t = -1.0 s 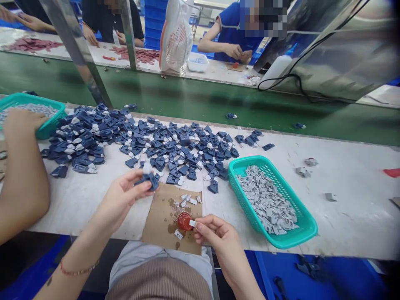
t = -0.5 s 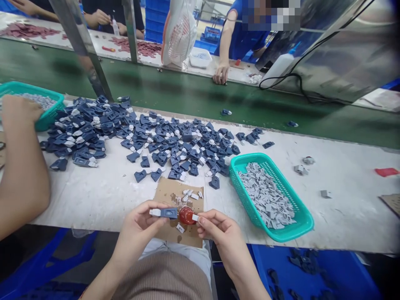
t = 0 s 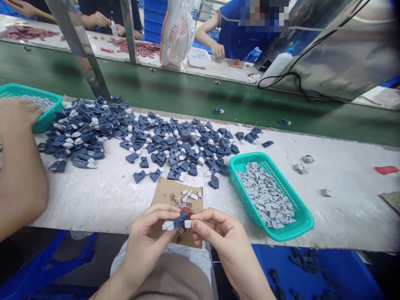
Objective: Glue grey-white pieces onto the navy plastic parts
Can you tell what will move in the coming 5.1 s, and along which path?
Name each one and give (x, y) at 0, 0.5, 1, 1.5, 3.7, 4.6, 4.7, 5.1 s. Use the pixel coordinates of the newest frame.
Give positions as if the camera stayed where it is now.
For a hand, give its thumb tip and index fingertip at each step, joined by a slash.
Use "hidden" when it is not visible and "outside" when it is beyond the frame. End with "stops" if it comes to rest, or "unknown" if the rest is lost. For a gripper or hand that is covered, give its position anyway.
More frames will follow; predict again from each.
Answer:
navy plastic part with white tip: (177, 222) (178, 225) (180, 227) (183, 230) (126, 96) stops
navy plastic part with white tip: (218, 110) (218, 110) (218, 110) (218, 110) (189, 93) (217, 174) (207, 178) (176, 201)
left hand: (177, 223)/(181, 218) (175, 226)/(184, 221) (183, 228)/(189, 223) (191, 234)/(196, 226) (190, 103)/(188, 100) (199, 184)/(198, 177) (191, 185)/(188, 178) (164, 204)/(160, 200)
right hand: (191, 221)/(192, 221) (186, 220)/(190, 221) (194, 213)/(192, 213) (191, 214)/(174, 208) unknown

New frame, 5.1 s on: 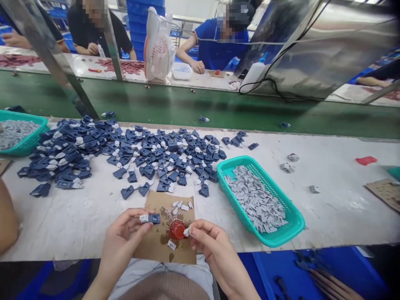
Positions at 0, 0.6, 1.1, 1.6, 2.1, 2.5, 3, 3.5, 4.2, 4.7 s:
navy plastic part with white tip: (151, 218) (148, 229) (158, 235) (158, 241) (156, 243) (154, 247) (159, 263) (179, 259) (138, 118) (129, 106)
small grey-white piece: (187, 232) (180, 231) (180, 233) (172, 238) (172, 238) (172, 241) hidden hidden hidden hidden
left hand: (150, 220)/(147, 215) (152, 230)/(150, 226) (163, 238)/(163, 234) (166, 242)/(166, 239) (166, 243)/(164, 239) (167, 245)/(166, 242) (177, 247)/(177, 246) (177, 245)/(192, 236) (136, 118)/(137, 119) (136, 105)/(134, 102)
right hand: (190, 225)/(190, 229) (181, 224)/(183, 230) (183, 226)/(183, 228) (177, 231)/(180, 234) (173, 233)/(179, 240) (173, 233)/(180, 233) (173, 227)/(157, 228) (198, 214)/(166, 214) (257, 185)/(247, 180) (238, 177)/(230, 179)

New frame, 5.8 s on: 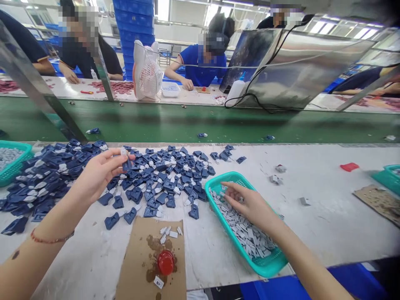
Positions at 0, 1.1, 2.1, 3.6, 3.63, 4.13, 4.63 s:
navy plastic part with white tip: (126, 161) (142, 290) (118, 276) (121, 295) (122, 295) (137, 293) (160, 225)
small grey-white piece: (223, 193) (163, 289) (166, 265) (148, 279) (150, 279) (160, 274) hidden
left hand: (130, 156)/(129, 154) (166, 279)/(168, 284) (128, 272)/(139, 254) (142, 283)/(141, 280) (143, 283)/(142, 280) (156, 275)/(162, 271) (158, 212)/(162, 213)
right hand: (225, 194)/(219, 191) (167, 287)/(158, 290) (164, 260)/(171, 272) (150, 259)/(150, 255) (151, 257)/(148, 251) (161, 246)/(142, 245) unknown

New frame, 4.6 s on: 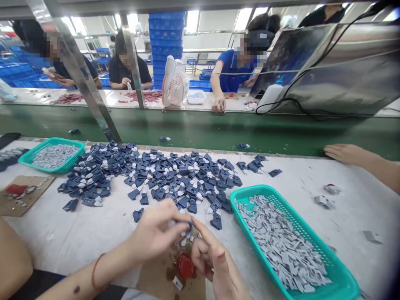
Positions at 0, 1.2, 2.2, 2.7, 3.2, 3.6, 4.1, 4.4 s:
navy plastic part with white tip: (188, 225) hidden (87, 156) stops
navy plastic part with white tip: (165, 138) (155, 132) (137, 272) (141, 277) (143, 282) (141, 291) (135, 295) (132, 297)
small grey-white piece: hidden hidden (194, 267) (185, 267) (185, 271) (169, 286) (164, 289) (162, 290)
left hand: (183, 214)/(186, 215) (157, 137)/(156, 135) (151, 266)/(149, 258) (155, 277)/(153, 268) (161, 282)/(160, 273) (161, 290)/(160, 286) (158, 291)/(156, 288) (158, 292)/(156, 289)

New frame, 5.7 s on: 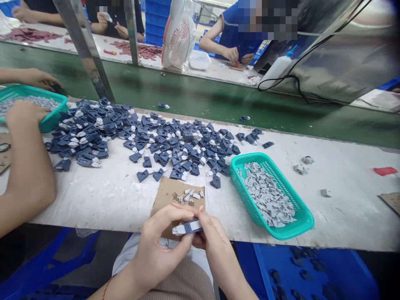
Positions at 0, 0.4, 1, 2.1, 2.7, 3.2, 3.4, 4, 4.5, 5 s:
navy plastic part with white tip: (187, 227) (204, 222) (169, 100) (144, 86) (145, 86) stops
navy plastic part with white tip: (163, 106) (163, 106) (163, 106) (163, 106) (148, 95) (170, 99) (191, 166) (185, 221) (170, 227) (168, 225)
small grey-white piece: hidden hidden hidden hidden hidden (256, 169) (255, 174) (204, 219) (196, 222) (200, 220)
left hand: (188, 229)/(196, 221) (193, 220)/(211, 212) (171, 101)/(169, 101) (144, 92)/(142, 89) (143, 106)/(141, 105) (158, 114)/(157, 113) (192, 171)/(195, 164) (210, 216)/(200, 219) (200, 223)/(195, 221) (187, 218)/(190, 214)
right hand: (196, 203)/(175, 205) (208, 202)/(181, 202) (274, 177)/(264, 174) (249, 170)/(242, 171) (250, 173)/(245, 175) (258, 170)/(250, 170) (260, 176)/(258, 178) (208, 221)/(206, 216) (199, 224)/(197, 227) (201, 218)/(203, 227)

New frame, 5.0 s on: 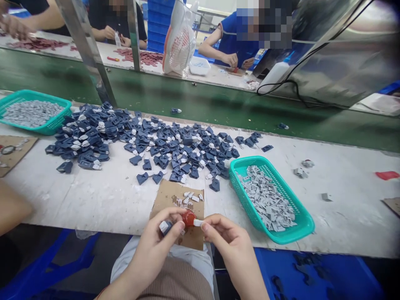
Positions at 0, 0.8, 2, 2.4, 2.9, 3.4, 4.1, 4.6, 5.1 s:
navy plastic part with white tip: (166, 227) (164, 217) (173, 218) (173, 221) (174, 220) (185, 208) (166, 106) (160, 91) (160, 91)
navy plastic part with white tip: (176, 110) (176, 110) (176, 110) (176, 110) (176, 110) (176, 110) (176, 110) (169, 86) (163, 65)
small grey-white piece: (198, 223) (195, 219) (187, 220) (184, 221) (183, 220) (192, 209) hidden hidden hidden
left hand: (186, 220)/(188, 216) (171, 221)/(174, 211) (176, 220)/(178, 207) (175, 222)/(178, 212) (176, 222)/(178, 211) (192, 210)/(195, 198) (170, 103)/(168, 103) unknown
right hand: (199, 221)/(201, 230) (197, 215)/(200, 227) (192, 217)/(196, 228) (186, 217)/(192, 230) (186, 212)/(190, 213) (194, 194)/(177, 186) unknown

